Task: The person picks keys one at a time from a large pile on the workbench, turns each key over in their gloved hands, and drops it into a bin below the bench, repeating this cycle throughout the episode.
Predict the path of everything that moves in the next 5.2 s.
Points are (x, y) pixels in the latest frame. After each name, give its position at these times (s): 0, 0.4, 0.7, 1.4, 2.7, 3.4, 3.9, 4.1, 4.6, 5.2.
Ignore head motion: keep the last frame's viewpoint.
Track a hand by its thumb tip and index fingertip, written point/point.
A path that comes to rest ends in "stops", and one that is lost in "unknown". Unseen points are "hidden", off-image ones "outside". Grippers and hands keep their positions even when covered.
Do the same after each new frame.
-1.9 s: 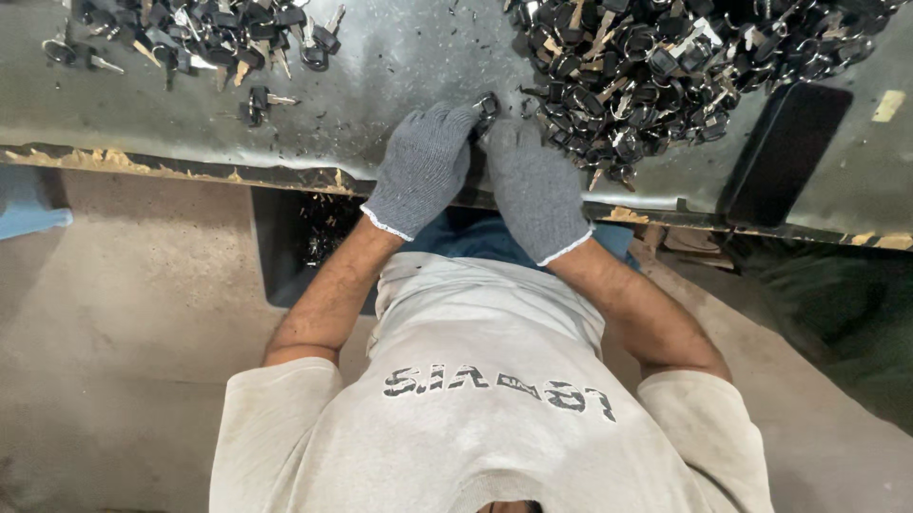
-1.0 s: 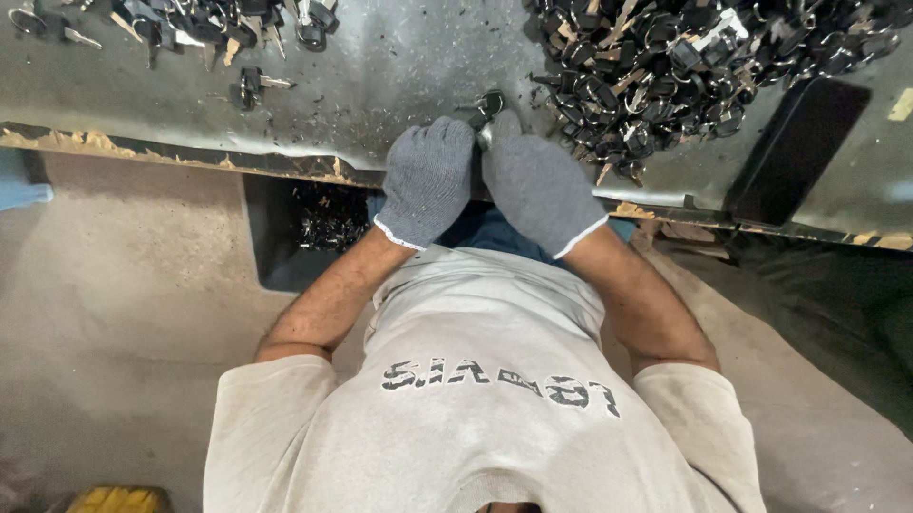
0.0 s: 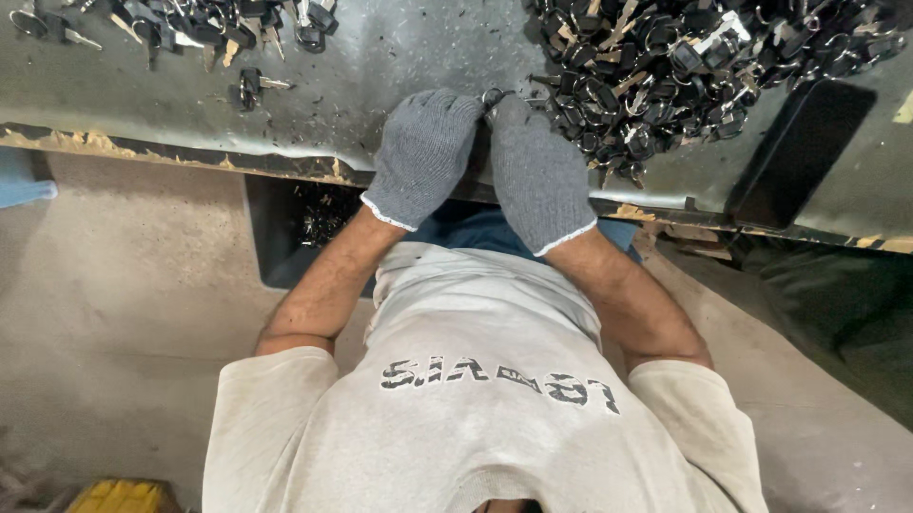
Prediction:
black-headed keys on a ring: (494, 100) (502, 94) (498, 100) hidden (324, 56) stops
small metal hand tool: hidden hidden hidden hidden (494, 120) (504, 131) (497, 150) (473, 158) (491, 112) (514, 117)
left hand: (470, 124)/(476, 105) (464, 134)/(480, 97) (471, 133)/(466, 117) (524, 40)/(504, 20) (470, 124)/(473, 107) (471, 129)/(460, 117) (463, 142)/(462, 117) (477, 112)/(490, 59) (462, 122)/(468, 89) (465, 126)/(472, 99)
right hand: (503, 127)/(516, 116) (494, 137)/(513, 126) (504, 146)/(531, 102) (494, 169)/(509, 146) (496, 135)/(510, 105) (503, 149)/(521, 124) (493, 168)/(512, 134) (478, 179)/(496, 151) (485, 131)/(506, 114) (501, 133)/(522, 116)

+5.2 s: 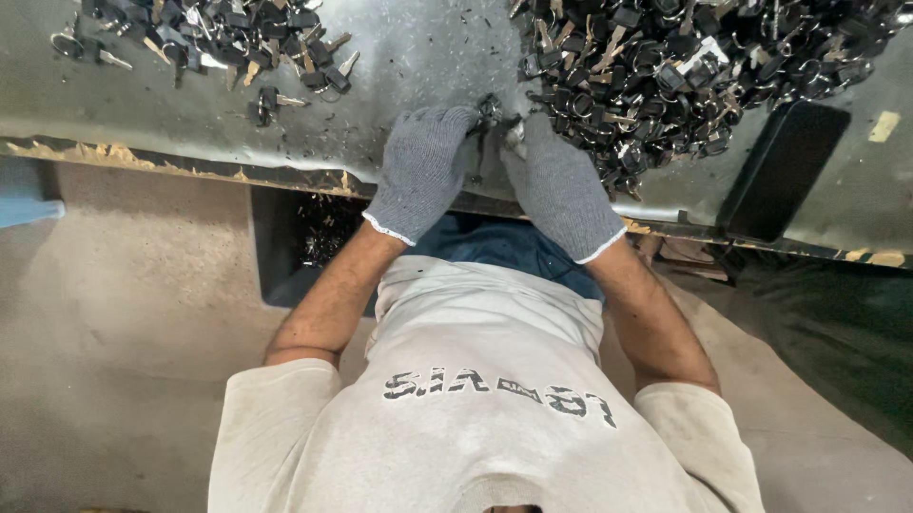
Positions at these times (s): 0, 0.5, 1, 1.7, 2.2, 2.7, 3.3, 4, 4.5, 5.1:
black-headed keys on a ring: (488, 113) (488, 114) (489, 115) (490, 132) (337, 22) stops
black-headed keys on a ring: hidden hidden hidden hidden hidden (491, 83) (497, 100) (495, 97) (499, 102) (485, 112)
small metal hand tool: (514, 135) (506, 135) (499, 135) hidden hidden (491, 167) (496, 132) hidden hidden (492, 155)
left hand: (467, 144)/(474, 119) (462, 147)/(469, 112) (470, 150)/(463, 119) (474, 159)/(463, 159) (536, 84)/(529, 50) (494, 125)/(501, 102) (473, 138)/(475, 113) (472, 134)/(478, 107) (467, 145)/(482, 114) (470, 148)/(463, 139)
right hand: (501, 150)/(521, 135) (504, 161)/(512, 147) (498, 147)/(521, 122) (508, 157)/(521, 141) (498, 177)/(516, 138) (501, 194)/(514, 155) (494, 154)/(513, 114) (506, 139)/(522, 119) (495, 153)/(508, 140) (504, 158)/(520, 143)

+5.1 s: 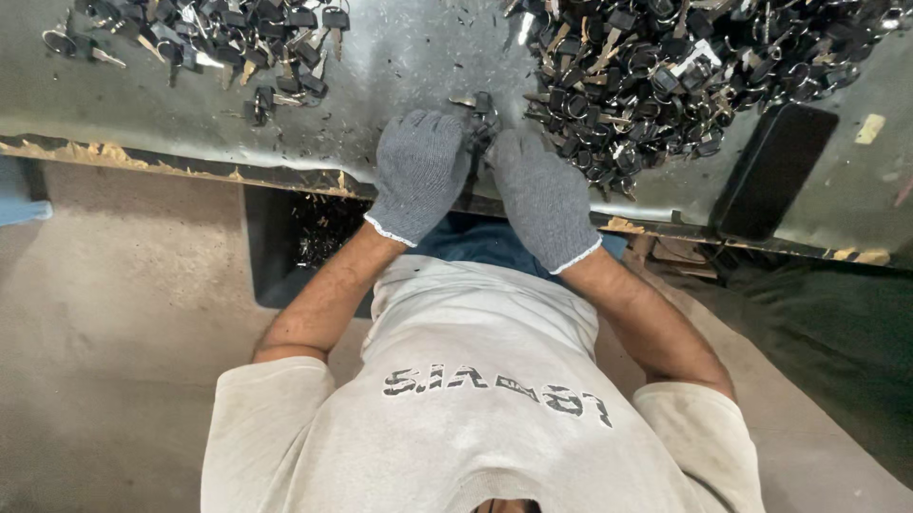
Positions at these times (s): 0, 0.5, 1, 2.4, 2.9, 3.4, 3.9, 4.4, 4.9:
black-headed keys on a ring: hidden hidden hidden (495, 95) (490, 105) (482, 101) (490, 91) (479, 112) (478, 126)
small metal hand tool: (488, 155) (494, 141) (504, 136) (498, 141) (490, 121) (498, 116) (489, 124) (494, 146) (480, 152)
left hand: (466, 148)/(459, 140) (469, 153)/(458, 148) (475, 119)/(471, 87) (472, 127)/(460, 94) (467, 130)/(472, 104) (465, 129)/(470, 96) (464, 136)/(474, 96) (470, 145)/(460, 137) (461, 162)/(459, 154)
right hand: (500, 158)/(516, 144) (489, 164)/(506, 118) (495, 164)/(513, 144) (494, 159)/(511, 134) (500, 138)/(514, 124) (493, 136)/(510, 121) (488, 146)/(502, 112) (503, 152)/(519, 120) (492, 156)/(504, 147)

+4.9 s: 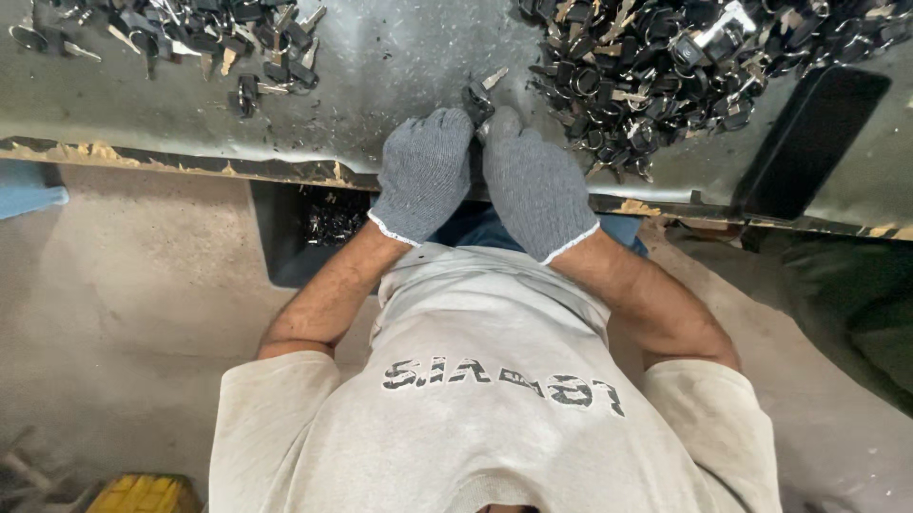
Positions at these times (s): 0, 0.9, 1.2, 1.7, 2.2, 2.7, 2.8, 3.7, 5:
black-headed keys on a ring: (481, 103) (504, 120) (517, 115) (503, 94) (495, 96) (504, 102) (502, 102) (319, 32) (319, 32)
black-headed keys on a ring: hidden hidden hidden hidden hidden hidden hidden (509, 111) (490, 84)
small metal hand tool: (484, 131) (496, 163) (519, 135) (514, 122) (509, 109) (487, 137) (500, 125) hidden hidden
left hand: (464, 142)/(461, 134) (467, 124)/(488, 101) (496, 109)/(508, 86) (474, 131)/(479, 111) (475, 129)/(472, 115) (471, 143)/(464, 139) (475, 143)/(465, 141) (500, 124)/(503, 97) (465, 117)/(475, 91)
right hand: (497, 135)/(510, 124) (494, 184)/(510, 157) (511, 160)/(532, 139) (507, 127)/(523, 110) (497, 132)/(516, 106) (498, 149)/(517, 134) (491, 156)/(510, 130) (505, 162)/(515, 132) (503, 111)/(517, 101)

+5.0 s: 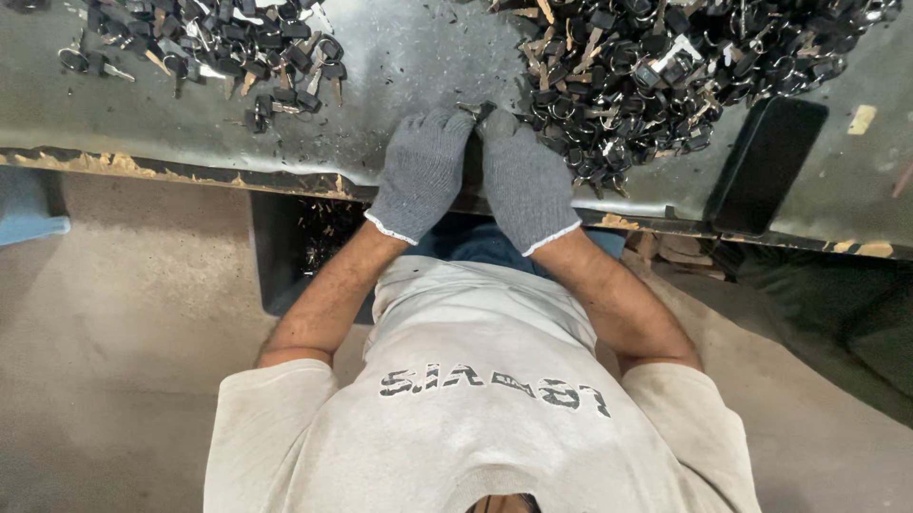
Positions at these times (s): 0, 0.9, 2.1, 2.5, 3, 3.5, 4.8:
black-headed keys on a ring: (481, 113) (483, 105) (463, 113) (464, 74) (474, 101) hidden hidden
small metal hand tool: hidden hidden (486, 159) (493, 156) (483, 152) (472, 147) (503, 134)
left hand: (458, 141)/(467, 118) (483, 117)/(482, 91) (465, 139)/(443, 100) (483, 116)/(473, 79) (453, 144)/(470, 108) (458, 42)/(468, 16) (454, 147)/(448, 127)
right hand: (493, 136)/(505, 128) (472, 167)/(491, 143) (489, 171)/(508, 148) (491, 171)/(512, 134) (482, 154)/(489, 122) (472, 166)/(485, 122) (492, 151)/(517, 136)

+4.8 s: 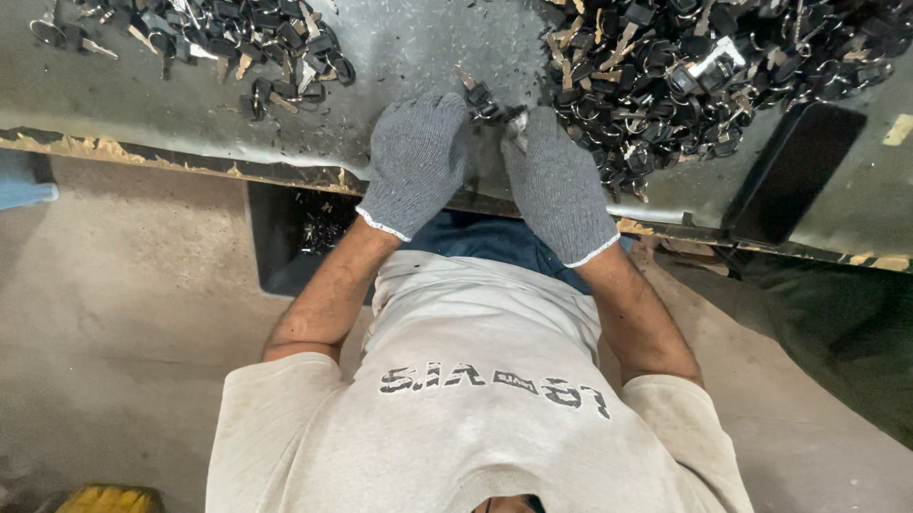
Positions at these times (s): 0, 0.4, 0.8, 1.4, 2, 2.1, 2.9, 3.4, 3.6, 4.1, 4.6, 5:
black-headed keys on a ring: (481, 101) (483, 110) (483, 111) (502, 101) (492, 97) (496, 99) (490, 100) (494, 103) (490, 101) (496, 122) (497, 113) hidden
small metal hand tool: (516, 127) (518, 116) (514, 116) (477, 152) hidden hidden hidden hidden (495, 120) (492, 130) (489, 140) (483, 146)
left hand: (463, 139)/(458, 117) (469, 143)/(463, 123) (468, 141)/(463, 121) (478, 103)/(490, 78) (469, 126)/(475, 100) (471, 127)/(477, 106) (471, 128)/(475, 112) (467, 135)/(483, 104) (465, 133)/(476, 94) (471, 149)/(465, 142) (462, 136)/(450, 137) outside
right hand: (504, 144)/(531, 129) (503, 135)/(521, 108) (498, 136)/(522, 115) (481, 164)/(502, 129) (507, 128)/(520, 99) (505, 131)/(524, 93) (503, 130)/(522, 122) (500, 140)/(511, 130) (492, 143)/(508, 117) (504, 154)/(517, 130) (487, 158)/(510, 117) (480, 161)/(504, 103)

